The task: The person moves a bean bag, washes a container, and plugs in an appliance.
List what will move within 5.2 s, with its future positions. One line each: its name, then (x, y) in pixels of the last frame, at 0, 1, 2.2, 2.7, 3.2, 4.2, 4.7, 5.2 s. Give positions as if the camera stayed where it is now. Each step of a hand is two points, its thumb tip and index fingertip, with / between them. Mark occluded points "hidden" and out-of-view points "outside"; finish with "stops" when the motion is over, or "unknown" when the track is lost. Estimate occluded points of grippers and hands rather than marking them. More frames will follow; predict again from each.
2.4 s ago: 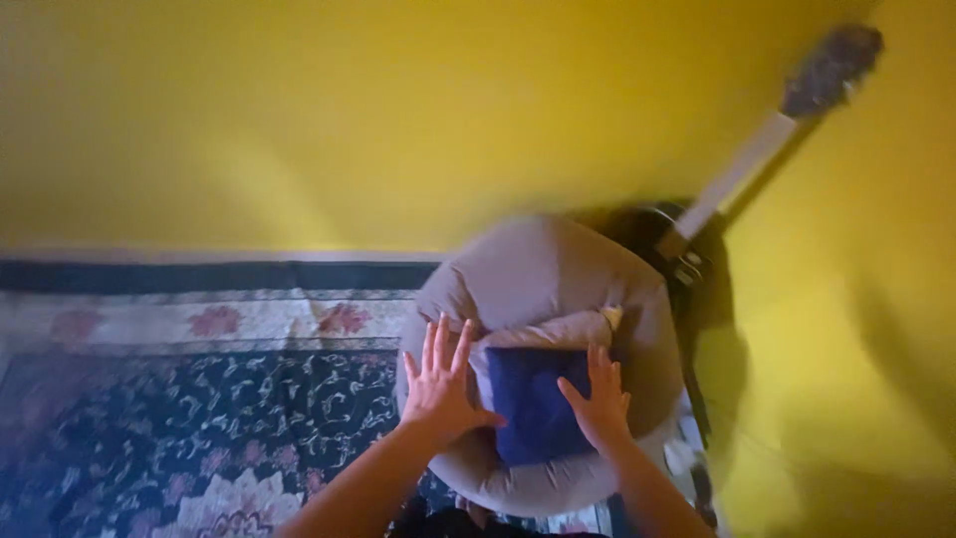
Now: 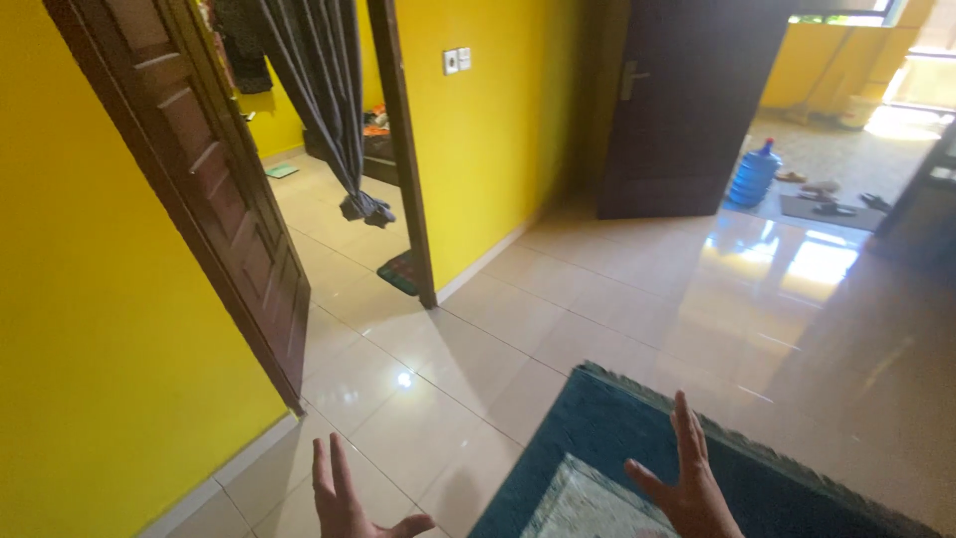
left hand: (428, 517)/(329, 439) (257, 339)/(239, 316) (293, 112)/(262, 91) (322, 95)/(298, 76) (310, 97)/(284, 83) (276, 93)/(249, 88) (251, 80)/(229, 74) (251, 95)/(232, 93)
right hand: (628, 463)/(680, 388) (337, 246)/(330, 200) (336, 127)/(351, 115) (367, 115)/(380, 109) (331, 98)/(335, 89) (306, 86)/(304, 80) (267, 75)/(265, 69) (271, 93)/(269, 93)

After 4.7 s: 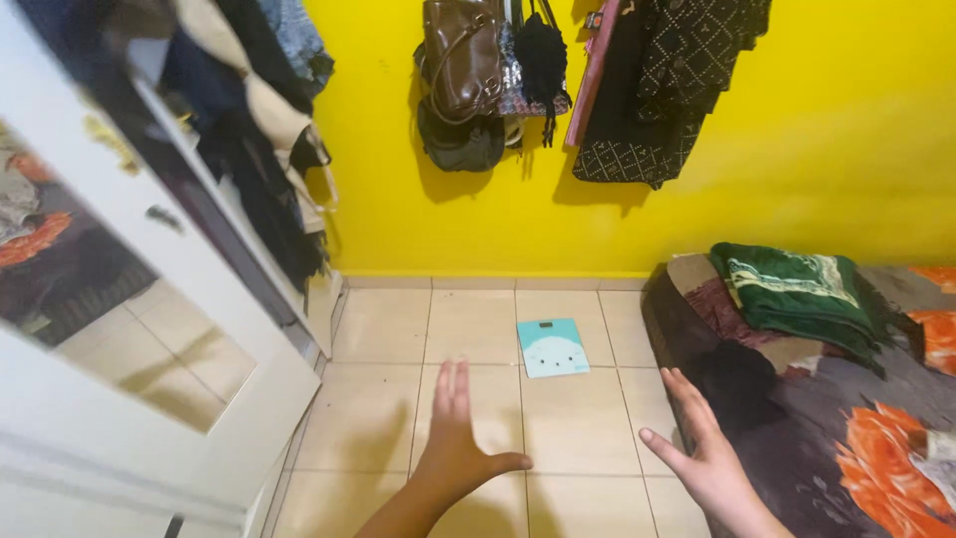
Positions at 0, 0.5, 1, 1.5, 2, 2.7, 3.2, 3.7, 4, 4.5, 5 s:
teal bathroom scale with sheep picture: (553, 348) (553, 348) (553, 348) (547, 352) (550, 329) (554, 297) (554, 297) (554, 297) (554, 297) hidden hidden
left hand: (530, 467)/(457, 361) (567, 290)/(516, 253) (570, 308)/(533, 296) (552, 370)/(525, 365) unknown
right hand: (647, 437)/(667, 376) (641, 286)/(637, 271) (611, 320)/(606, 312) (580, 361)/(582, 355) unknown

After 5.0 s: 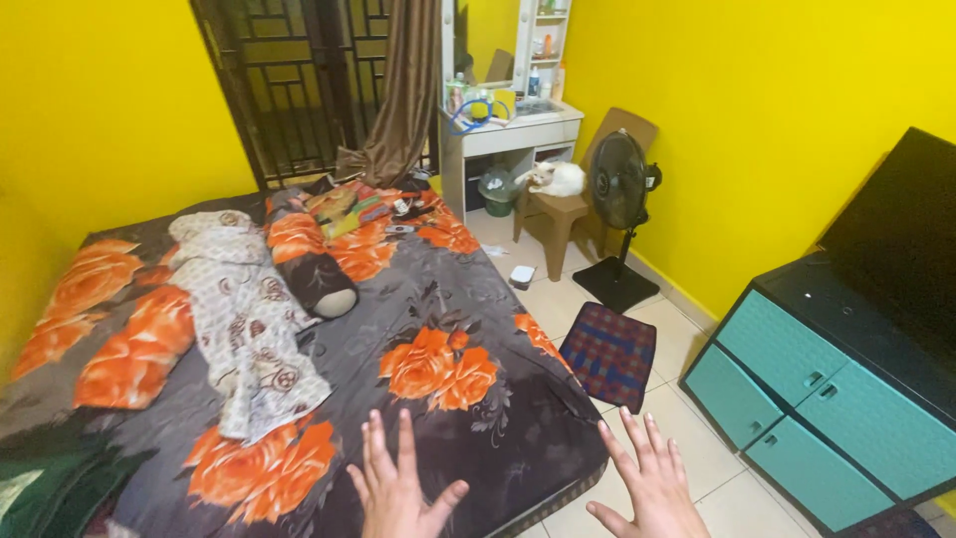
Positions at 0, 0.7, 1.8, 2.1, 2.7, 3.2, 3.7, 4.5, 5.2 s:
clear square container with handle: (521, 282) (521, 282) (521, 282) (521, 282) (521, 282) (521, 282) (529, 295) (507, 188) (602, 241)
white square lid: (523, 273) (523, 273) (523, 273) (523, 273) (523, 273) (523, 273) (528, 296) (502, 189) (600, 244)
left hand: (469, 485)/(400, 409) (586, 323)/(547, 263) (596, 186)/(558, 162) (566, 165)/(532, 148) (523, 190)/(498, 183) (522, 281)/(511, 291) (524, 297)/(518, 306) (502, 185)/(491, 194) (615, 232)/(619, 264)
right hand: (590, 508)/(596, 415) (649, 362)/(667, 304) (624, 187)/(617, 156) (581, 171)/(574, 146) (530, 188)/(519, 173) (526, 263)/(520, 258) (530, 290)/(527, 287) (508, 185)/(496, 194) (580, 231)/(565, 260)

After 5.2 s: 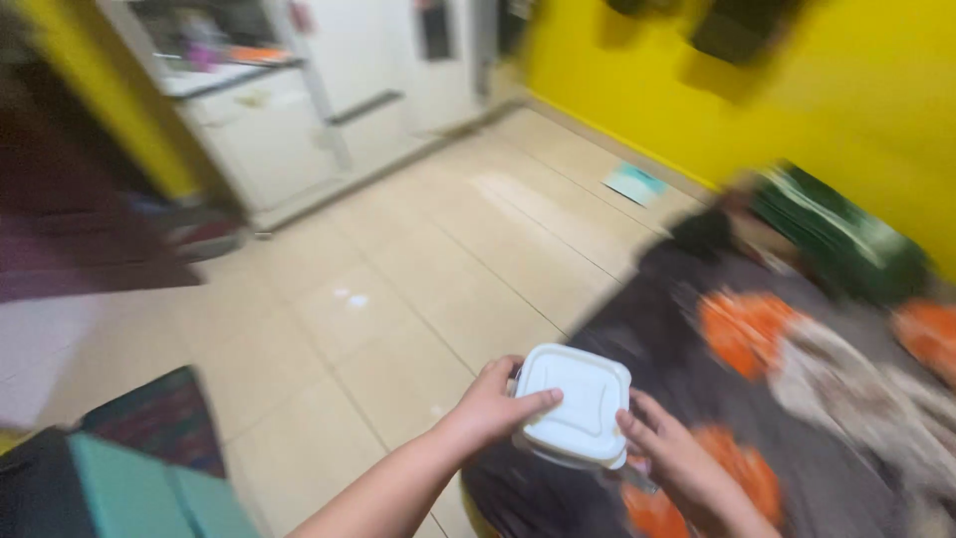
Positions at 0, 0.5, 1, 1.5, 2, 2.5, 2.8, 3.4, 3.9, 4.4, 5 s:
clear square container with handle: (569, 430) (302, 251) (180, 159) outside outside outside outside outside outside outside outside
white square lid: (572, 400) (286, 212) (140, 134) outside outside outside outside outside outside outside outside
left hand: (557, 395)/(528, 363) (234, 210)/(261, 224) (98, 141)/(118, 157) outside outside outside outside outside outside outside outside
right hand: (621, 412)/(614, 398) (318, 186)/(329, 209) (154, 102)/(164, 134) outside outside outside outside outside outside outside outside

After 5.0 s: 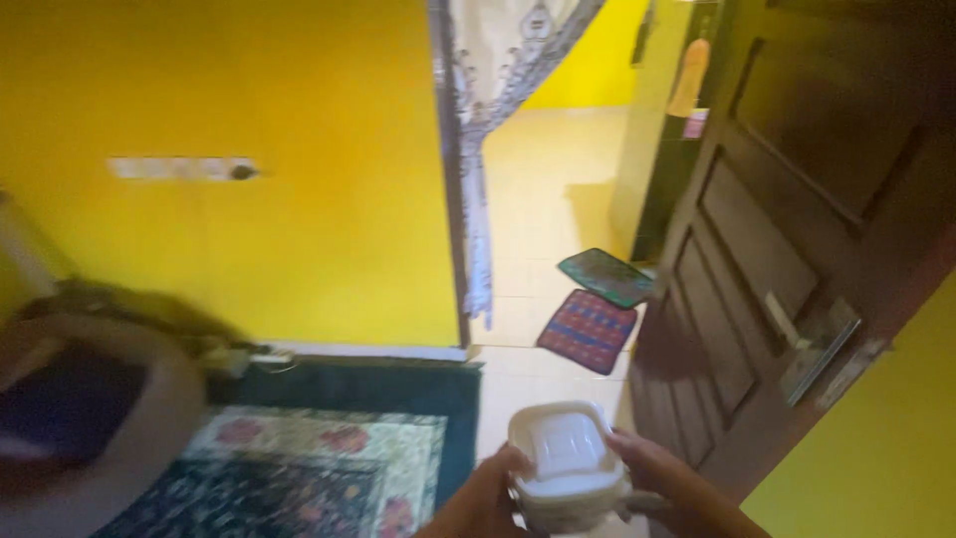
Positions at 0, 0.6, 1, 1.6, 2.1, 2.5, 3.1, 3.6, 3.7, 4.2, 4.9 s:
clear square container with handle: (571, 507) (557, 248) (575, 162) (615, 133) (672, 119) (737, 115) (763, 143) (784, 105) (782, 109) (766, 123) (747, 113)
white square lid: (565, 451) (555, 236) (582, 165) (615, 133) (680, 126) (745, 122) (769, 148) (784, 111) (779, 113) (759, 126) (742, 116)
left hand: (520, 465)/(541, 447) (535, 238)/(544, 239) (566, 142)/(588, 153) (604, 128)/(614, 135) (669, 113)/(674, 124) (732, 106)/(733, 119) (751, 143)/(753, 152) (769, 106)/(770, 114) (766, 110)/(766, 117) (749, 127)/(752, 131) (736, 114)/(731, 116)
right hand: (616, 467)/(591, 441) (583, 208)/(568, 226) (600, 155)/(592, 167) (633, 116)/(628, 126) (693, 110)/(692, 121) (757, 108)/(757, 118) (787, 128)/(787, 137) (802, 97)/(798, 106) (798, 98)/(794, 107) (775, 112)/(772, 121) (755, 111)/(752, 116)

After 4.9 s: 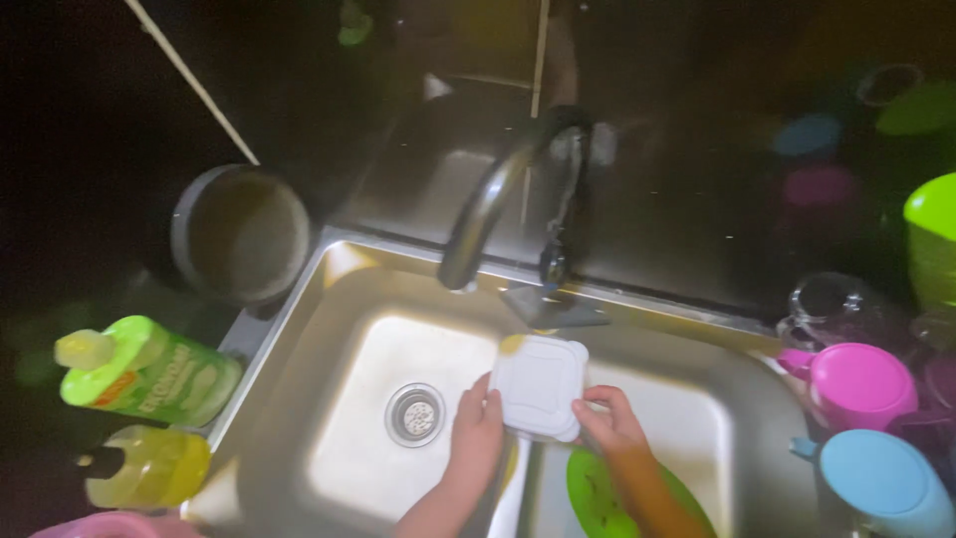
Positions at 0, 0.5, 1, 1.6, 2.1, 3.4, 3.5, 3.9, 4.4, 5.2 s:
clear square container with handle: (538, 411) (437, 401) (454, 397) (447, 408) (454, 400) (454, 400) (454, 400) (454, 400) (454, 400) hidden
white square lid: (538, 386) (433, 384) (424, 397) (372, 404) (389, 425) (407, 416) (408, 417) (409, 407) (409, 407) hidden
left hand: (493, 394)/(493, 376) (408, 401)/(412, 397) (406, 414)/(417, 408) (357, 429)/(375, 426) (366, 457)/(370, 449) (389, 438)/(398, 435) (387, 439)/(395, 436) (377, 425)/(350, 414) outside unknown
right hand: (579, 407)/(585, 393) (470, 368)/(461, 378) (471, 394)/(468, 401) (477, 428)/(481, 419) (487, 368)/(509, 332) (522, 320)/(490, 260) (521, 322)/(492, 259) (474, 430)/(468, 363) outside unknown

